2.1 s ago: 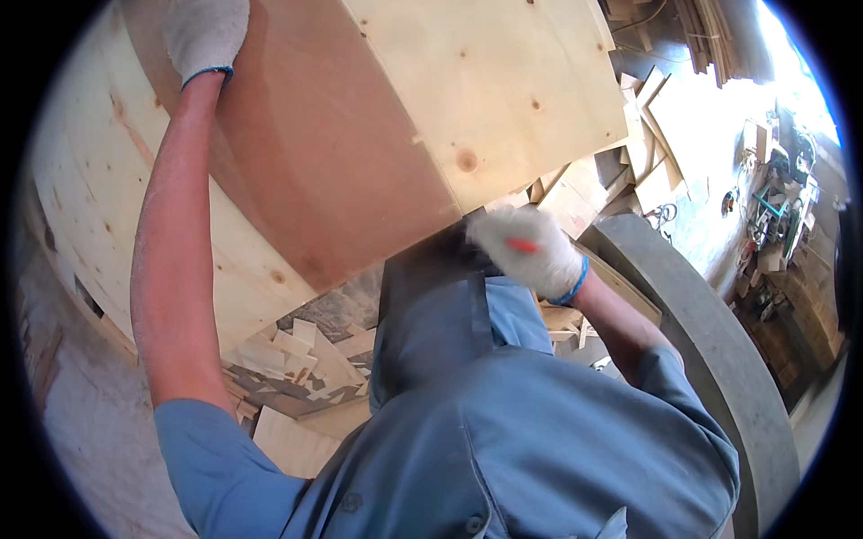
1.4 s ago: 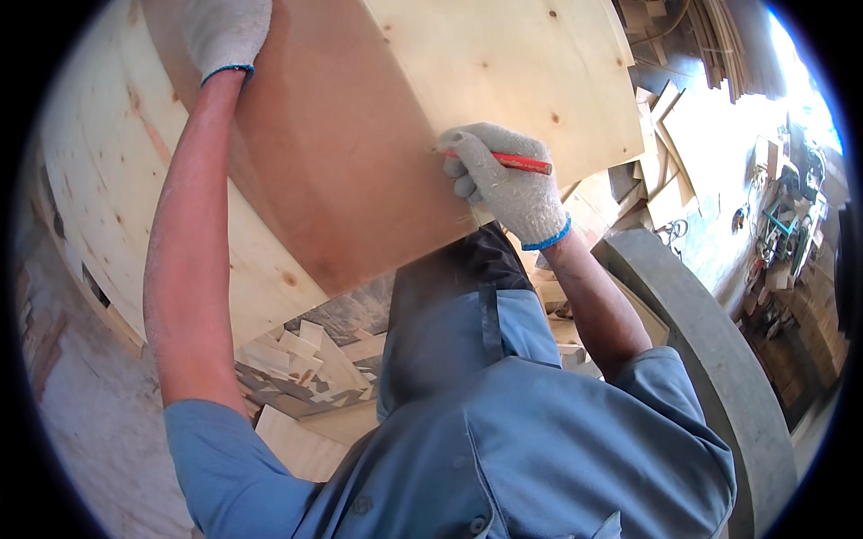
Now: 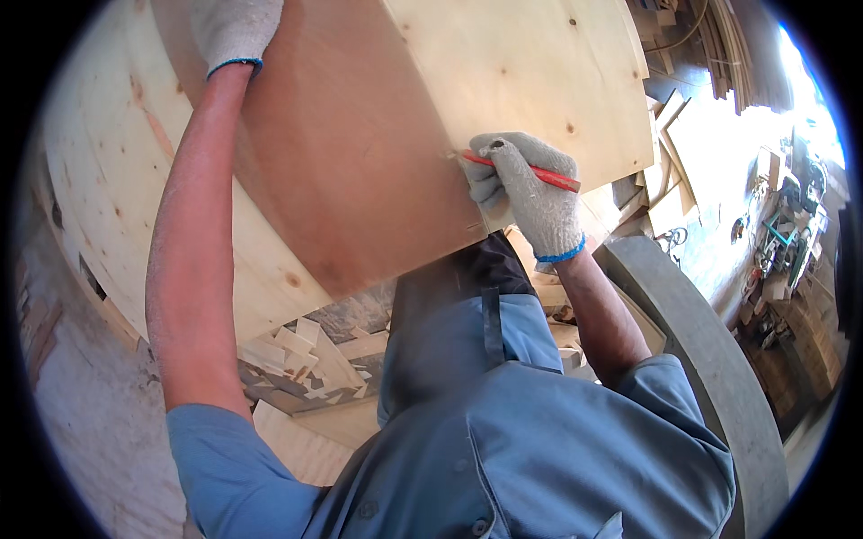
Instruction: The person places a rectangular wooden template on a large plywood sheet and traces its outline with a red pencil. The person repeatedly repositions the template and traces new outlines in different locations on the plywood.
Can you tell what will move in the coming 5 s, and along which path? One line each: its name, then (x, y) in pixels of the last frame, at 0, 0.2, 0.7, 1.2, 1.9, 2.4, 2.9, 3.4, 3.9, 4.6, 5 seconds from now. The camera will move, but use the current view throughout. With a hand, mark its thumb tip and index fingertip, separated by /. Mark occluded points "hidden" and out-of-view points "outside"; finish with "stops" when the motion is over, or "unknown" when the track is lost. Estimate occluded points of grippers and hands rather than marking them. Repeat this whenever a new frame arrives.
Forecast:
red pencil: (523, 171) (516, 162) (524, 188) (562, 283) outside (550, 66) (236, 215) (303, 278) (191, 189) (188, 135) hidden
right hand: (494, 147)/(474, 147) (490, 143)/(469, 139) (495, 174)/(478, 165) (529, 271)/(514, 263) outside (493, 54)/(480, 77) (240, 249)/(260, 242) (309, 302)/(319, 290) (226, 219)/(238, 205) (198, 151)/(213, 136) (130, 10)/outside

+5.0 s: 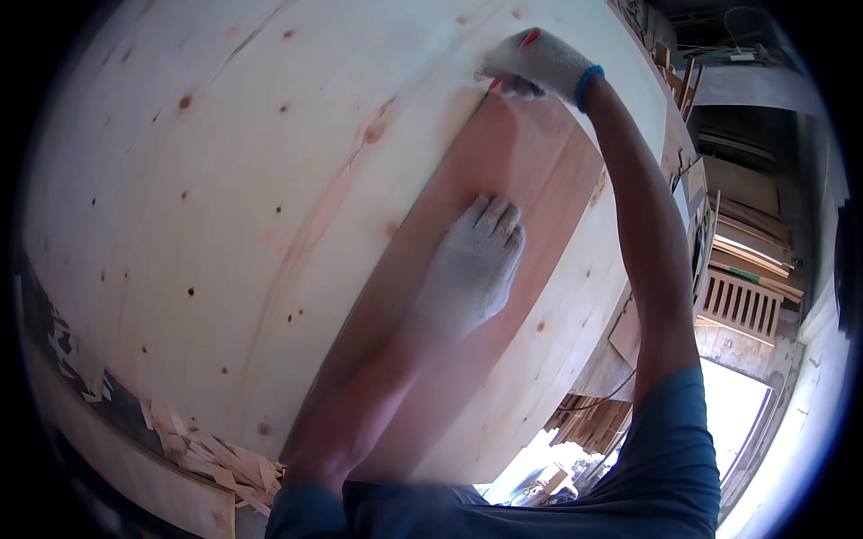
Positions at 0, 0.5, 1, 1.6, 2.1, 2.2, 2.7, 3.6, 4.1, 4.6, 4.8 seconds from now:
reddish-brown rectangular wooden template: (458, 276) (458, 276) (458, 276) (458, 276) (443, 263) (436, 266) (343, 257) (289, 288) (265, 285) (237, 264) (230, 222)
red pencil: (514, 58) (556, 42) (606, 108) (573, 277) (539, 348) (530, 352) (499, 386) (447, 437) (219, 490) (222, 472) (191, 444)
left hand: (506, 249)/(513, 236) (506, 255)/(514, 236) (501, 257)/(512, 234) (487, 228)/(489, 204) (463, 205)/(451, 168) (460, 193)/(445, 161) (427, 193)/(426, 184) (101, 180)/(100, 154) (313, 61)/(337, 39) (285, 43)/(307, 23) outside
right hand: (485, 62)/(499, 79) (542, 23)/(534, 42) (594, 87)/(585, 104) (607, 248)/(573, 255) (555, 324)/(523, 320) (545, 326)/(514, 325) (284, 384)/(272, 378) (442, 434)/(443, 433) (219, 477)/(211, 468) (221, 459)/(212, 447) (195, 433)/(185, 422)

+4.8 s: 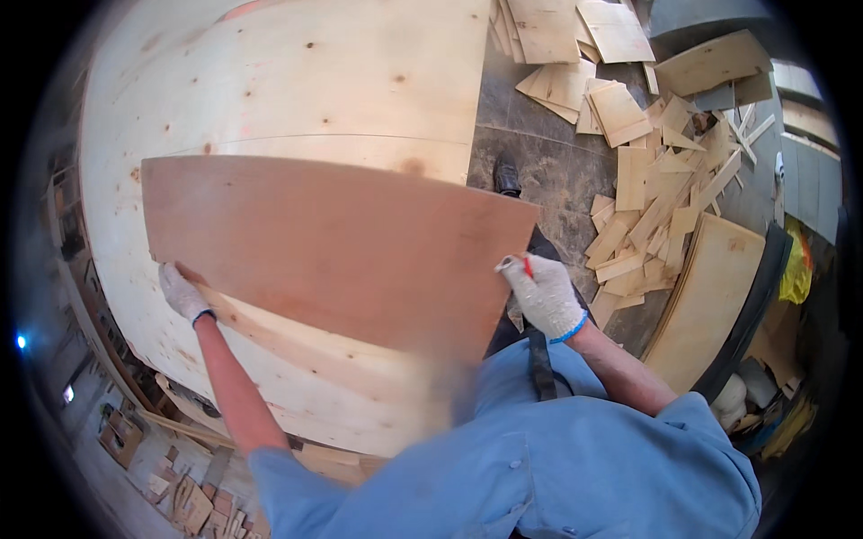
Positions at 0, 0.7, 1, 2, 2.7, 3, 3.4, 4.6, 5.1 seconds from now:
reddish-brown rectangular wooden template: (324, 245) (304, 227) (295, 219) (306, 234) (299, 242) (293, 235) (294, 234) (303, 237) (307, 220)
red pencil: (527, 267) (539, 224) (521, 214) (475, 220) (498, 219) (510, 217) (516, 217) (475, 214) (454, 363)
left hand: (169, 265)/(165, 263) (160, 253)/(156, 252) (152, 248)/(150, 245) (141, 259)/(134, 256) (147, 259)/(144, 256) (146, 257)/(144, 254) (145, 259)/(144, 254) (138, 256)/(138, 254) (136, 255)/(141, 259)
right hand: (503, 260)/(503, 270) (513, 217)/(513, 235) (497, 207)/(500, 226) (452, 209)/(480, 227) (475, 209)/(496, 226) (490, 209)/(510, 225) (493, 206)/(508, 223) (461, 204)/(474, 209) (448, 361)/(452, 345)

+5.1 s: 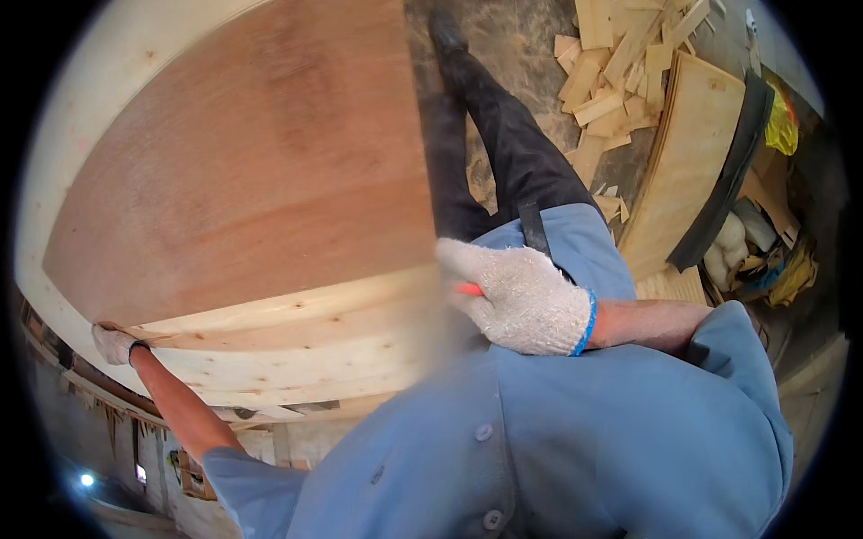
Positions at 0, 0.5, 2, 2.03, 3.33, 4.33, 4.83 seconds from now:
reddish-brown rectangular wooden template: (229, 168) (240, 181) (173, 93) stops
red pencil: (468, 288) (474, 275) (36, 246) (36, 245) outside (336, 316) (394, 277)
left hand: (96, 322)/(103, 320) (96, 324)/(100, 318) (114, 224)/(97, 240) (113, 226)/(96, 241) (98, 246)/(91, 252) (88, 231)/(89, 228) (85, 237)/(91, 235)

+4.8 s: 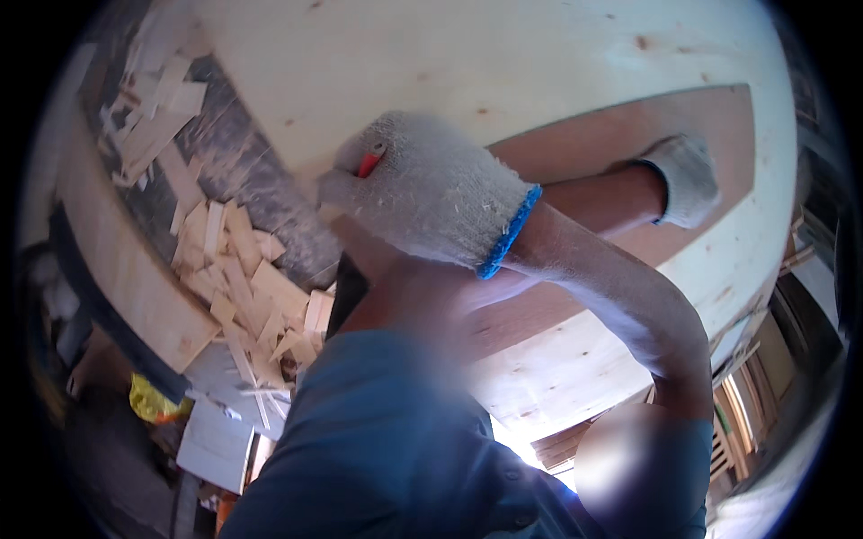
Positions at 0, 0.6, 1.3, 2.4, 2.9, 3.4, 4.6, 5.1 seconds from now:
red pencil: (367, 164) (619, 83) (739, 79) (773, 99) (773, 163) (767, 155) (760, 121) (752, 117)
left hand: (687, 205)/(685, 194) (678, 178)/(674, 172) (716, 175)/(724, 162) (715, 176)/(725, 160) (714, 177)/(726, 161) (715, 177)/(724, 157) stops
right hand: (343, 180)/(366, 181) (650, 53)/(659, 81) (734, 64)/(731, 83) (768, 79)/(759, 89) (770, 138)/(759, 152) (774, 138)/(755, 135) (766, 103)/(744, 98) (747, 99)/(735, 98)

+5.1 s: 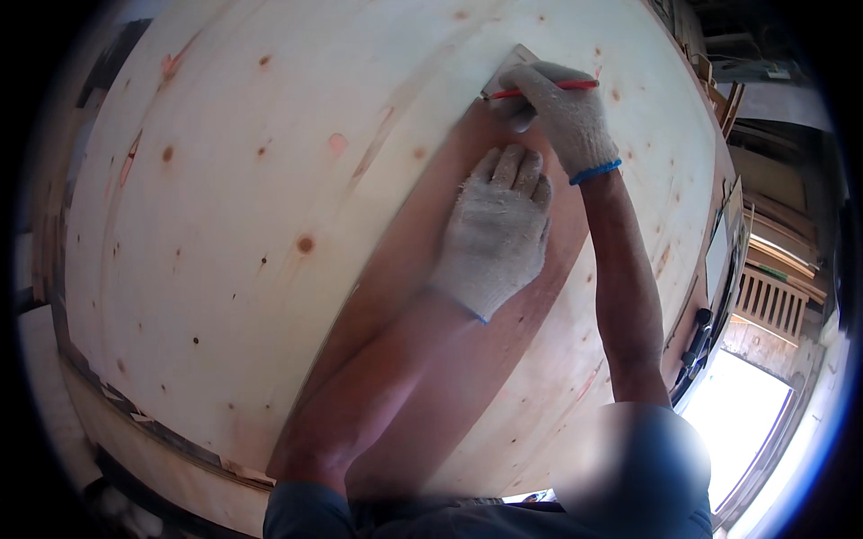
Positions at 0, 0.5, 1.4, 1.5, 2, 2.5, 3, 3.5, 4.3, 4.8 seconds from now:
reddish-brown rectangular wooden template: (461, 276) (461, 276) (444, 303) (447, 306) (430, 327) (403, 406) (365, 388) (283, 351) (214, 294) (215, 227)
red pencil: (542, 89) (540, 92) (578, 355) (563, 378) (493, 411) (550, 435) (522, 455) (337, 502) (216, 481) (203, 446)
left hand: (538, 217)/(535, 181) (537, 209)/(541, 177) (539, 207)/(537, 188) (545, 201)/(540, 185) (486, 174)/(469, 163) (305, 364)/(295, 345) (161, 302)/(143, 274) (243, 104)/(256, 77) outside outside
right hand: (517, 75)/(505, 89) (513, 76)/(504, 92) (609, 336)/(562, 318) (594, 357)/(550, 337) (495, 390)/(470, 384) (547, 423)/(546, 410) (522, 452)/(524, 446) (323, 496)/(321, 492) (215, 468)/(208, 462) (206, 433)/(198, 446)

